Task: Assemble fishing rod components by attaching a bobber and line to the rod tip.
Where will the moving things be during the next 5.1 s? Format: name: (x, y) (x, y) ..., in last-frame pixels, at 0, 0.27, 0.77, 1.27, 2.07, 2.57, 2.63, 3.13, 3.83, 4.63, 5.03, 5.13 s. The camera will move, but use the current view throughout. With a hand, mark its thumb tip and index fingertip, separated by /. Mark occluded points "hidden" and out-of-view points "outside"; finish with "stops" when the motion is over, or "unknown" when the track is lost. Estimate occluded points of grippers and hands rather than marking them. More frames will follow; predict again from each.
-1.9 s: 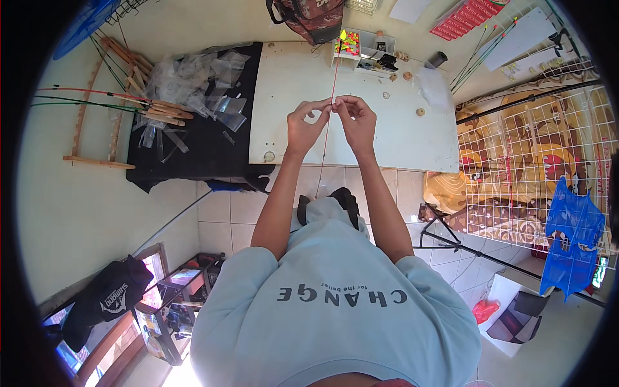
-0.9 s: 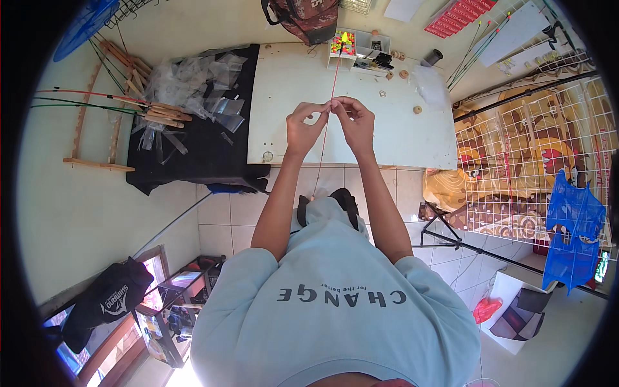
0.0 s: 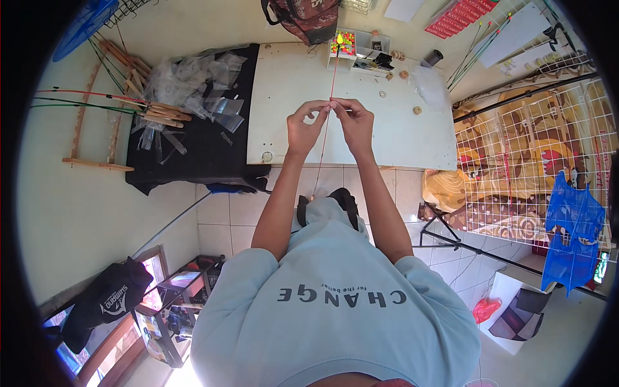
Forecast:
left hand: (327, 109)/(326, 102) (326, 109)/(325, 103) (325, 107)/(325, 101) (324, 106)/(318, 97) (326, 109)/(326, 102) (326, 105)/(323, 100) (326, 105)/(324, 101) (326, 102)/(325, 98) (334, 100)/(332, 95) (335, 100)/(334, 96) (335, 100)/(335, 91) (335, 101)/(336, 90)
right hand: (332, 104)/(331, 101) (332, 102)/(330, 96) (331, 103)/(329, 96) (332, 103)/(329, 99) (336, 100)/(332, 100) (335, 100)/(333, 99) (336, 100)/(334, 99) (336, 97)/(334, 93) (339, 98)/(342, 95) stops

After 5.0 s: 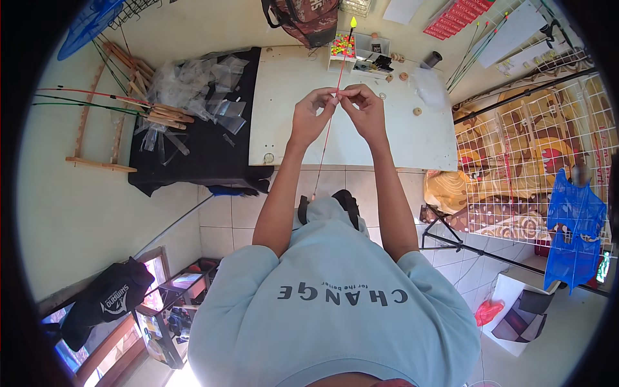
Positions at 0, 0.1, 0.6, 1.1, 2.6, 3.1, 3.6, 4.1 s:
red fishing rod with yellow tip and wooden handle: (334, 106) (334, 106) (334, 107) (333, 108) (332, 124) stops
left hand: (335, 101)/(336, 92) (335, 102)/(336, 92) (335, 102)/(336, 93) (330, 99)/(335, 94) (330, 112)/(331, 110) (331, 117)/(330, 113) (333, 119)/(332, 116) (335, 117)/(333, 111)
right hand: (340, 98)/(341, 94) (340, 98)/(341, 95) (342, 99)/(343, 95) (340, 101)/(339, 97) (340, 115)/(338, 111) (338, 117)/(334, 110) (339, 119)/(338, 115) (339, 119)/(341, 116)

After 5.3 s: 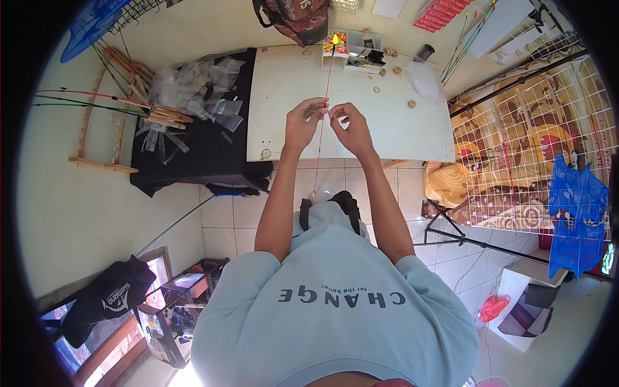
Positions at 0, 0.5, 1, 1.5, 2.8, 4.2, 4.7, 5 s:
red fishing rod with yellow tip and wooden handle: (323, 116) (323, 115) (323, 115) (319, 118) (319, 116) (332, 89) (327, 80) (322, 57)
left hand: (325, 110)/(324, 101) (323, 112)/(323, 102) (322, 116)/(322, 106) (319, 121)/(319, 112) (317, 122)/(318, 115) (327, 120)/(322, 102) (330, 115)/(331, 111) (330, 87)/(329, 79)
right hand: (331, 118)/(333, 114) (329, 120)/(331, 116) (329, 121)/(331, 117) (326, 125)/(326, 118) (320, 133)/(320, 126) (326, 129)/(324, 124) (335, 119)/(333, 102) (322, 135)/(320, 127)

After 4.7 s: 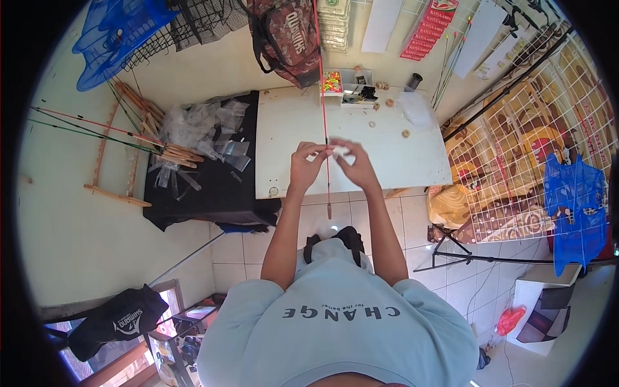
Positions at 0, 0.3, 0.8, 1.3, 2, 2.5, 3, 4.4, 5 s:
red fishing rod with yellow tip and wooden handle: (324, 121) (318, 100) (325, 82) (307, 67) (239, 113) (264, 112) (270, 123) (278, 113) (260, 133)
left hand: (329, 153)/(330, 149) (327, 128)/(326, 121) (331, 153)/(331, 148) (336, 126)/(335, 122) (340, 122)/(341, 119) (346, 125)/(346, 125) (359, 126)/(359, 129) (347, 121)/(347, 123) (335, 137)/(327, 136)
right hand: (334, 157)/(331, 141) (324, 172)/(321, 164) (325, 127)/(326, 111) (340, 152)/(340, 142) (365, 134)/(362, 125) (374, 140)/(370, 132) (388, 134)/(384, 127) (377, 128)/(373, 123) (363, 134)/(358, 130)

